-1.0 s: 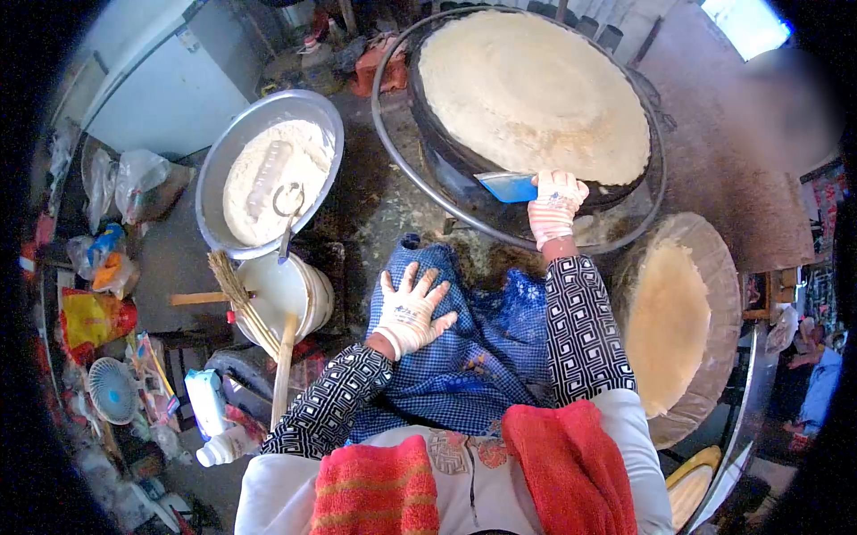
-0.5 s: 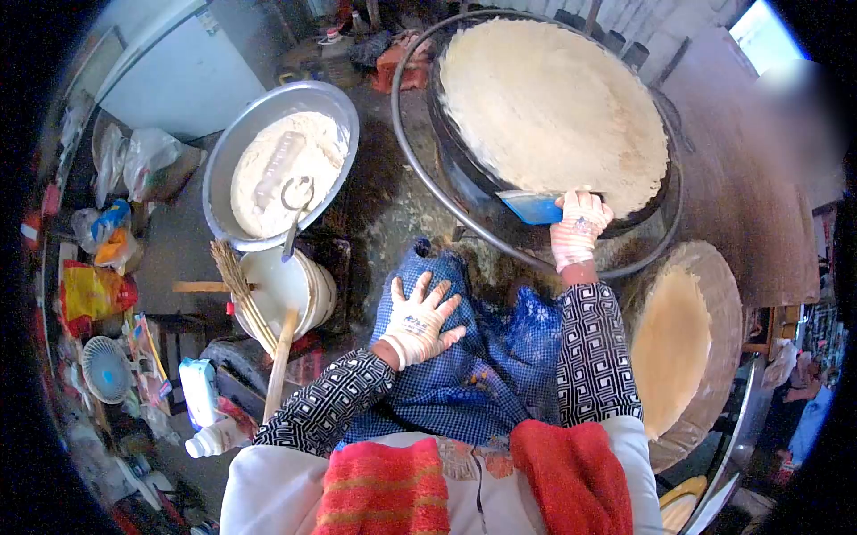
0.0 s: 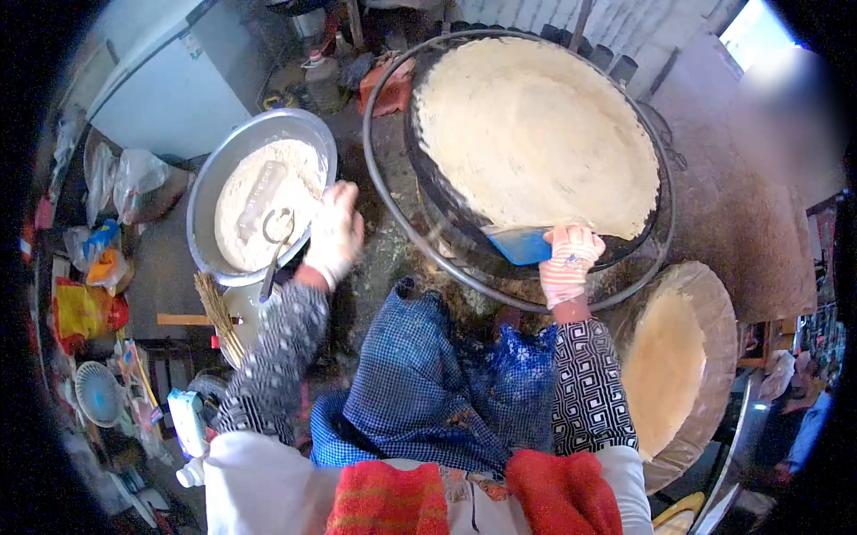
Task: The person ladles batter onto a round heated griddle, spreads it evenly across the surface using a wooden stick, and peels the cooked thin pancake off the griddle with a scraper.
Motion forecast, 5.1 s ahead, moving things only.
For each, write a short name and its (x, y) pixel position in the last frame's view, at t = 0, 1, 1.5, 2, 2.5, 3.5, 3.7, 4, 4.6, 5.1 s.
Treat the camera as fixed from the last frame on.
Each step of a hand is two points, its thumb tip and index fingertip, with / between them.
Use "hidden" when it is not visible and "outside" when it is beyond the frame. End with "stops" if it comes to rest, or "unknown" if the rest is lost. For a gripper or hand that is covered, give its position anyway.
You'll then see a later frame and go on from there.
blue scraper: (522, 245) (525, 240) (523, 234) (491, 211) (492, 207) (518, 198) (519, 200) (519, 196) (528, 185) hidden
large thin pale pancake: (536, 136) (561, 131) (564, 130) (565, 133) (595, 154) (593, 167) (585, 165) (593, 168) (611, 197) (611, 212)
round rotating griddle with metal ring: (529, 156) (529, 156) (529, 156) (529, 156) (552, 175) (544, 195) stops
left hand: (358, 221)/(356, 189) (441, 364)/(440, 339) (441, 369)/(438, 347) (422, 341)/(420, 315) (411, 245)/(408, 223) (453, 401)/(450, 377) (434, 376)/(431, 351) (425, 301)/(421, 279) (457, 414)/(457, 390) (448, 423)/(447, 404)
right hand: (550, 241)/(550, 238) (551, 230)/(555, 233) (547, 224)/(550, 223) (524, 228)/(517, 208) (519, 227)/(519, 209) (544, 219)/(542, 208) (545, 217)/(544, 205) (546, 217)/(544, 205) (544, 210)/(547, 199) (571, 220)/(574, 209)

